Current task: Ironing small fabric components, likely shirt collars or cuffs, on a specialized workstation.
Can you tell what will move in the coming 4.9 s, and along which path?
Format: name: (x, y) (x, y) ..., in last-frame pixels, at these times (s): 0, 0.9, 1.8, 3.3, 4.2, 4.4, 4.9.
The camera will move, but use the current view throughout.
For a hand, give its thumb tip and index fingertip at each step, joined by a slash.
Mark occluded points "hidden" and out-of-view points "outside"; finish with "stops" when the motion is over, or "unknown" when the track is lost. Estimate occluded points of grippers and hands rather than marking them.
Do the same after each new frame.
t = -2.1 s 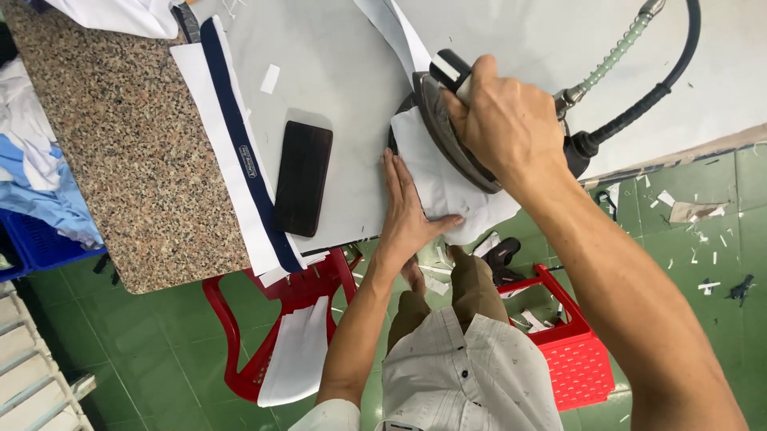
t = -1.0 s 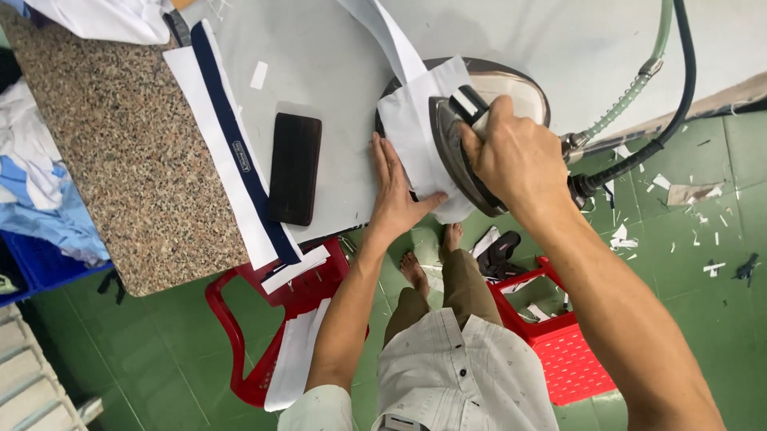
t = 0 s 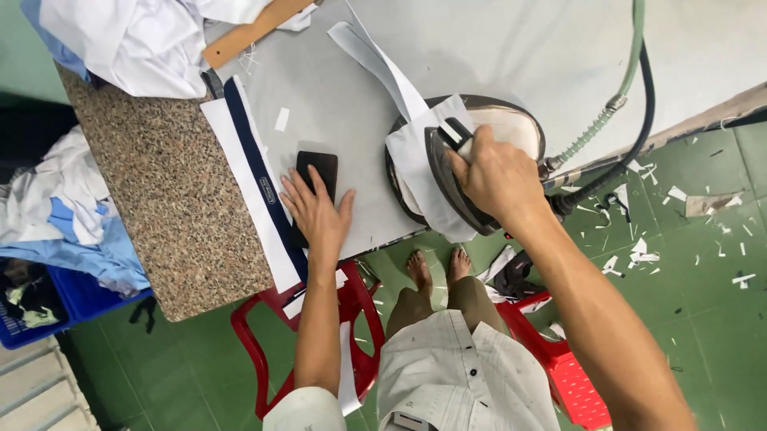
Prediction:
steam iron: (479, 182) (477, 175) (498, 168) (580, 59) stops
black phone-like slab: (315, 192) (347, 184) (371, 201) (450, 163) (460, 183) (441, 138) (445, 151)
white pressing cloth: (425, 168) (425, 168) (425, 168) (427, 165) (446, 140) (434, 180) (441, 174)
left hand: (352, 193)/(312, 165) (368, 181)/(343, 150) (386, 188)/(351, 166) (417, 156)/(411, 136) (430, 182)/(400, 139) (423, 182)/(389, 145) (414, 177)/(381, 147)
right hand: (448, 156)/(478, 154) (448, 149)/(483, 147) (461, 177)/(486, 158) (444, 173)/(455, 132) (443, 196)/(456, 160) (423, 150)/(434, 112) (432, 150)/(436, 115)

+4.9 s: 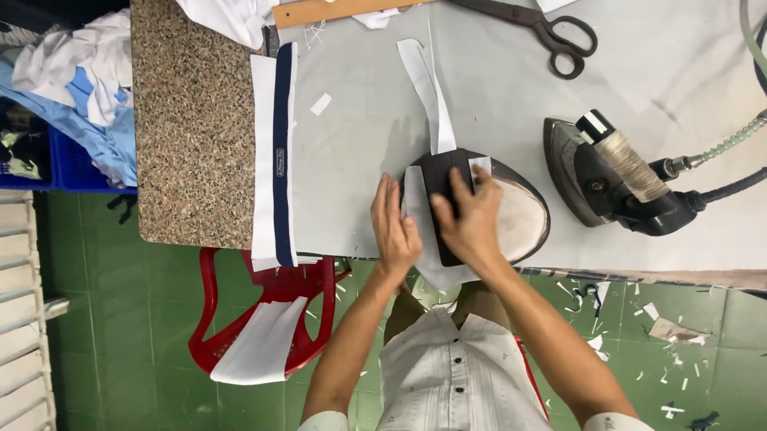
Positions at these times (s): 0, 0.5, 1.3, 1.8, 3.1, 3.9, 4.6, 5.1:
steam iron: (617, 177) (617, 177) (617, 177) (617, 177) (617, 177) (617, 177) (589, 196) (487, 212)
black phone-like slab: (453, 206) (449, 222) (398, 236) (326, 185) stops
white pressing cloth: (431, 225) (431, 225) (431, 225) (461, 209) (516, 57) stops
plain white collar strip: (437, 117) (437, 117) (437, 117) (437, 117) (449, 198) (451, 200) (455, 200) (454, 208)
left hand: (414, 221)/(396, 179) (472, 251)/(455, 212) (409, 273)/(405, 238) (384, 219)/(372, 192) (457, 262)/(461, 218) (453, 269)/(462, 192) (455, 269)/(455, 181) (453, 267)/(438, 182)
right hand: (442, 199)/(459, 170) (528, 253)/(545, 239) (508, 285)/(510, 273) (503, 206)/(508, 208) (438, 150)/(448, 146) (586, 193)/(631, 151) (565, 193)/(590, 150) (469, 183)/(502, 189)

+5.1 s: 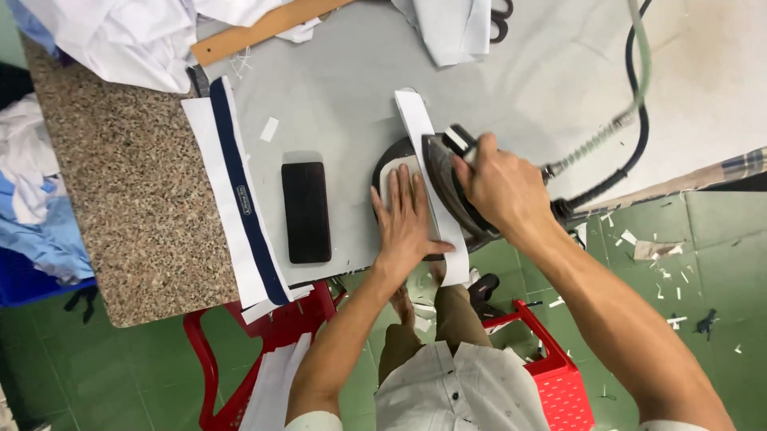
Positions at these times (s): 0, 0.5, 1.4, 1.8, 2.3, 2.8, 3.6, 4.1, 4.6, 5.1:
steam iron: (477, 189) (462, 163) (481, 230) (480, 262) (467, 210) (467, 192) (472, 237) (468, 213) (474, 254) (472, 230)
plain white collar strip: (439, 198) (435, 209) (441, 206) (445, 194) (430, 146) (428, 175) (436, 179) (432, 173) (445, 188) (438, 173)
left hand: (456, 254)/(417, 176) (457, 251)/(412, 179) (438, 205)/(432, 158) (432, 179)/(443, 152) (412, 159)/(418, 120) (418, 176)/(407, 127) (420, 164)/(424, 134) (418, 165)/(417, 127) (418, 169)/(415, 131) (418, 169)/(425, 143)
right hand: (453, 166)/(484, 163) (438, 118)/(467, 127) (460, 211)/(489, 205) (465, 248)/(496, 242) (449, 188)/(479, 192) (450, 161)/(479, 165) (459, 217)/(486, 223) (455, 191)/(481, 197) (466, 232)/(495, 242) (461, 204)/(490, 215)

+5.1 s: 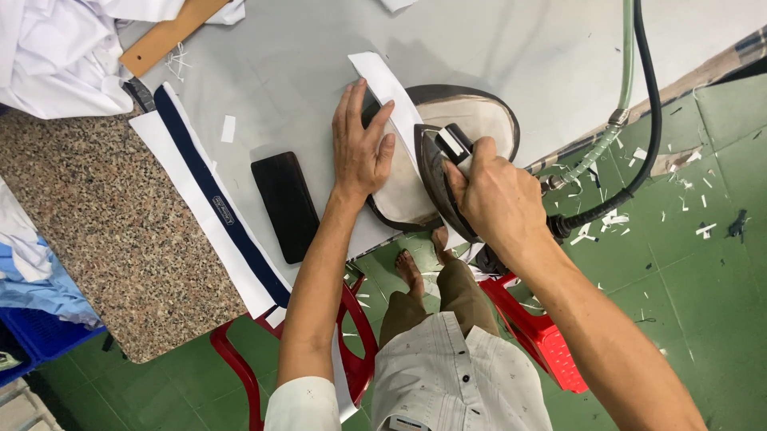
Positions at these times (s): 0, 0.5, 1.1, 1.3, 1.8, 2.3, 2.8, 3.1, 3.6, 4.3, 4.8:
steam iron: (467, 186) (447, 143) (439, 126) (448, 150) (468, 198) (453, 166) (433, 121) (421, 97) (442, 84) outside outside
black phone-like slab: (285, 206) (285, 206) (309, 196) (319, 183) (314, 172) (318, 174) (366, 203) (443, 192) (447, 195) (416, 131) (417, 130)
plain white collar strip: (407, 132) (397, 127) (379, 74) stops
left hand: (391, 134)/(394, 102) (384, 132)/(368, 93) (330, 199)/(307, 169) (341, 187)/(311, 159) (339, 176)/(309, 147) (341, 176)/(309, 150) (389, 211)/(352, 177) (466, 210)/(447, 175) (472, 206)/(448, 177) (445, 117)/(406, 90) (446, 113)/(413, 86)
right hand: (446, 161)/(482, 166) (420, 120)/(456, 117) (405, 78)/(437, 74) (412, 106)/(445, 108) (439, 176)/(474, 172) (425, 139)/(458, 135) (384, 103)/(418, 95) (371, 97)/(398, 81) (395, 92)/(410, 64) outside (736, 59)/outside

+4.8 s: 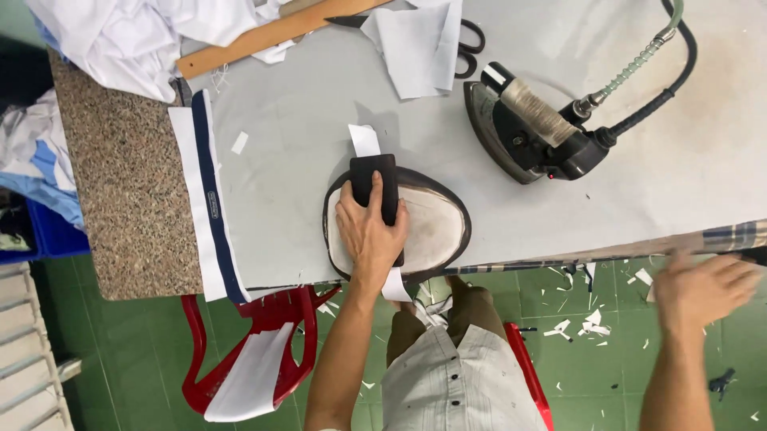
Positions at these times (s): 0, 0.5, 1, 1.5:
steam iron: (530, 126) (530, 126) (524, 125) (534, 228)
right hand: (685, 246)/(742, 257) (743, 314)/(746, 304) (560, 129)/(552, 99) (518, 232)/(539, 218)

